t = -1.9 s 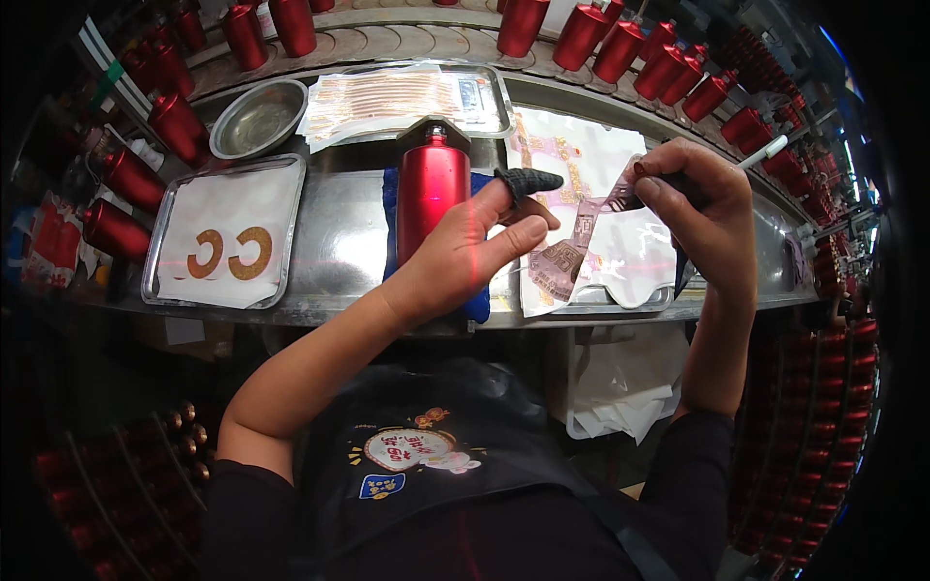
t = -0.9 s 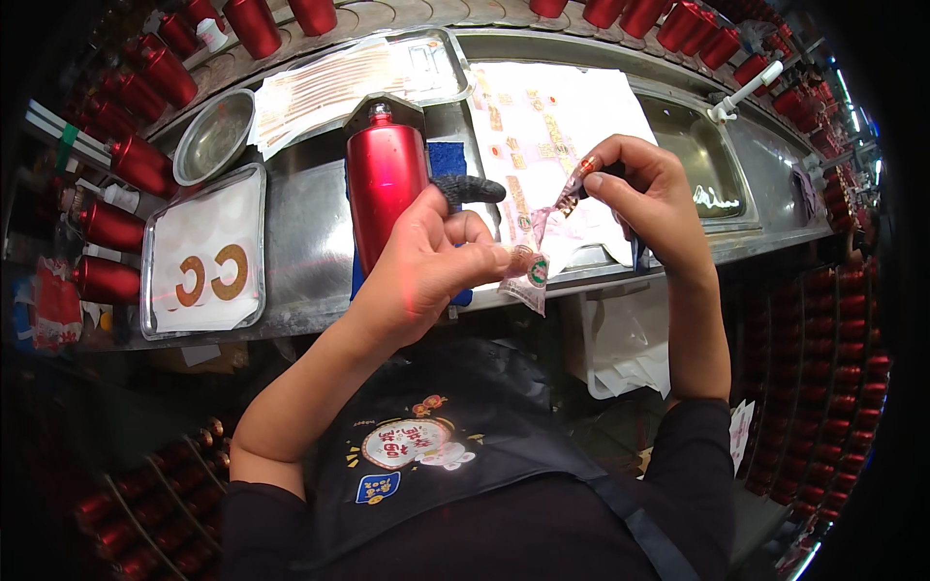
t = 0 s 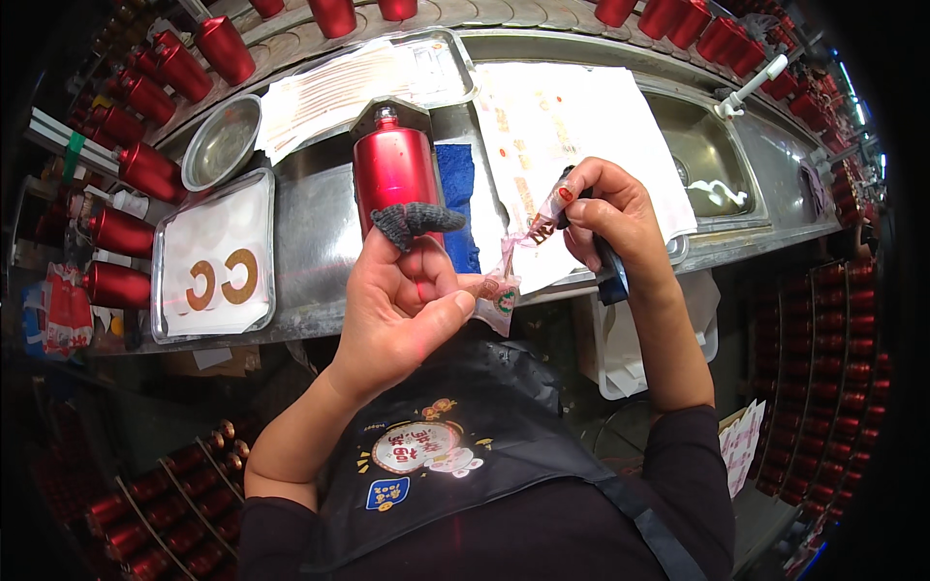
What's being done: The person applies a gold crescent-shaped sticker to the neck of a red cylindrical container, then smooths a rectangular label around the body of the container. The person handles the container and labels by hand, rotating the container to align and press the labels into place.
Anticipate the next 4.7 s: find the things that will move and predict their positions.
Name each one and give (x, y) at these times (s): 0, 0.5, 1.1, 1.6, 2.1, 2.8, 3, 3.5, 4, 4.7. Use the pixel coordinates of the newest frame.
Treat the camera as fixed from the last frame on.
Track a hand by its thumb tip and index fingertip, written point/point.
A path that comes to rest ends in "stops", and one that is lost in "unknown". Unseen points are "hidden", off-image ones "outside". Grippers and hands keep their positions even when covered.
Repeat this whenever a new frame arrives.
clear label with gold print: (513, 253) (513, 264) (504, 277) (478, 267) (457, 256) (458, 262) (450, 263) (443, 255) (427, 228) (416, 220)
blue squeegee: (610, 273) (602, 280) (599, 283) (568, 293) hidden hidden hidden hidden (503, 241) (517, 291)
left hand: (466, 295)/(448, 214) (472, 300)/(453, 224) (443, 271)/(444, 218) (485, 245)/(463, 192) (454, 233)/(417, 181) (455, 257)/(419, 183) (451, 264)/(427, 198) (407, 254)/(370, 201) (385, 282)/(361, 247) (346, 262)/(338, 235)
right hand: (573, 209)/(568, 200) (549, 217)/(555, 211) (542, 206)/(544, 204) (497, 211)/(495, 199) (479, 244)/(491, 242) (483, 244)/(493, 244) (481, 243)/(494, 242) (473, 240)/(459, 216) (450, 185)/(429, 154) (460, 251)/(464, 185)

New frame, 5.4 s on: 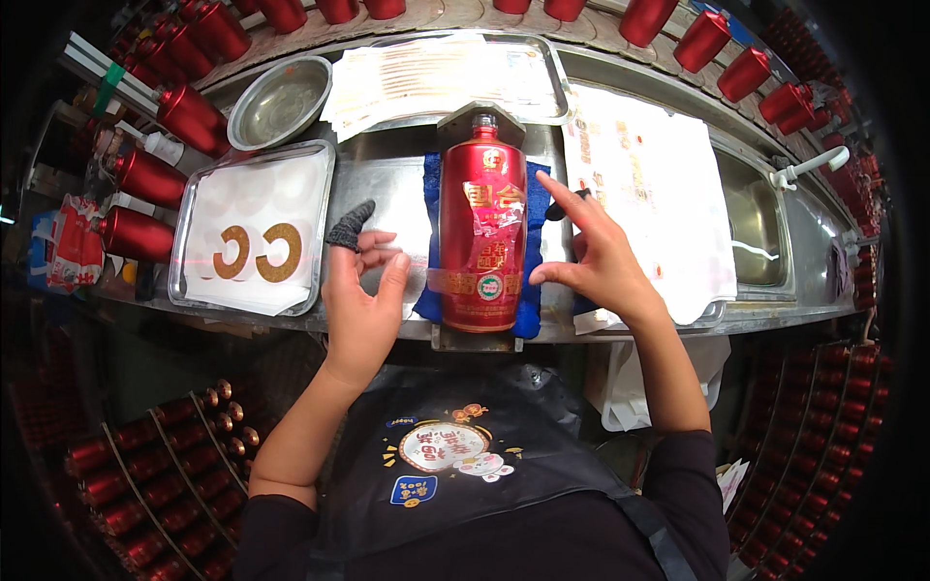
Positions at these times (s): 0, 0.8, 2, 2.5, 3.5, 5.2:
blue squeegee: (581, 301) hidden (562, 324) hidden hidden (571, 320)
left hand: (417, 262)/(383, 217) (465, 280)/(417, 208) (450, 283)/(427, 216) (460, 269)/(424, 201) (469, 303)/(441, 200) (471, 302)/(461, 196)
right hand: (526, 286)/(544, 173) (495, 307)/(513, 191) (512, 298)/(515, 202) (489, 294)/(497, 199) (506, 308)/(522, 201) (508, 301)/(515, 192)

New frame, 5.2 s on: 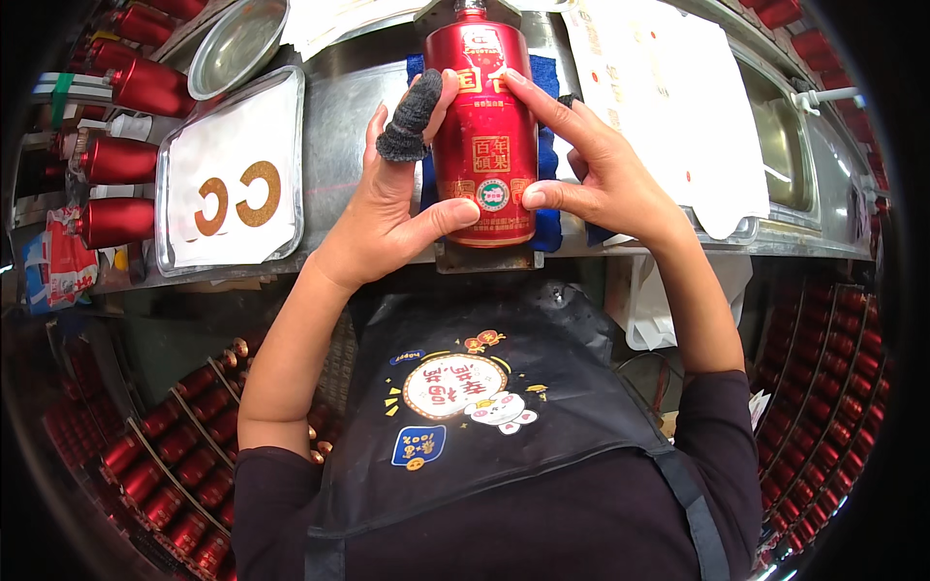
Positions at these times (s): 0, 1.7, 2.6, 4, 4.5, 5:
blue squeegee: (599, 229) hidden (628, 124) (538, 45) (494, 252) (474, 272)
right hand: (521, 209)/(517, 83) (512, 187)/(501, 74) (628, 105)/(611, 84) (538, 36)/(545, 4) (517, 260)/(488, 275) (501, 280)/(477, 271)

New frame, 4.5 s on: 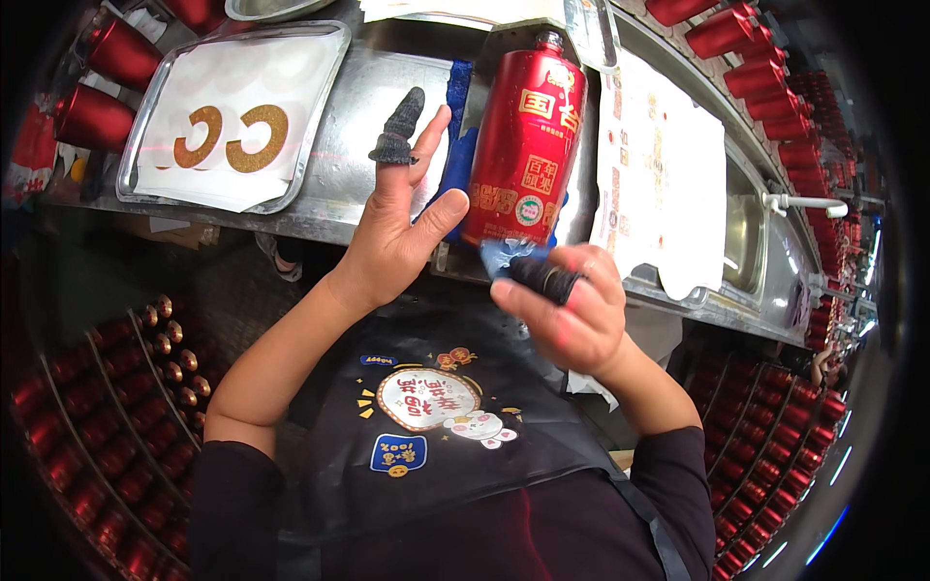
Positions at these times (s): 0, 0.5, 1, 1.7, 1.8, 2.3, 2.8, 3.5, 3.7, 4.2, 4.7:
red cylindrical bottle: (530, 145) (527, 149) (524, 151) (508, 149) (511, 149) (517, 148) (525, 144) stops
clear label with gold print: (541, 155) (537, 158) (531, 159) (487, 146) (489, 146) (497, 149) (548, 175) (546, 178) (545, 188) (542, 186) (547, 171)
blue squeegee: (511, 263) (488, 278) (602, 77) (543, 228) (577, 223) (589, 216) (508, 247) (579, 235) (454, 272) (538, 272) (548, 257)
left hand: (462, 196)/(416, 105) (444, 206)/(414, 115) (504, 274)/(491, 132) (502, 263)/(484, 142) (497, 262)/(502, 160) (498, 250)/(480, 107) (515, 251)/(515, 139) (490, 249)/(485, 190) (481, 234)/(450, 166) (477, 242)/(438, 135) (517, 251)/(507, 143)
right hand: (525, 276)/(508, 283) (505, 292)/(497, 276) (577, 81)/(594, 58) (571, 224)/(583, 217) (579, 207)/(586, 217) (588, 211)/(596, 213) (515, 258)/(529, 246) (559, 231)/(579, 221) (468, 279)/(447, 268) (531, 288)/(548, 274) (546, 264)/(559, 243)

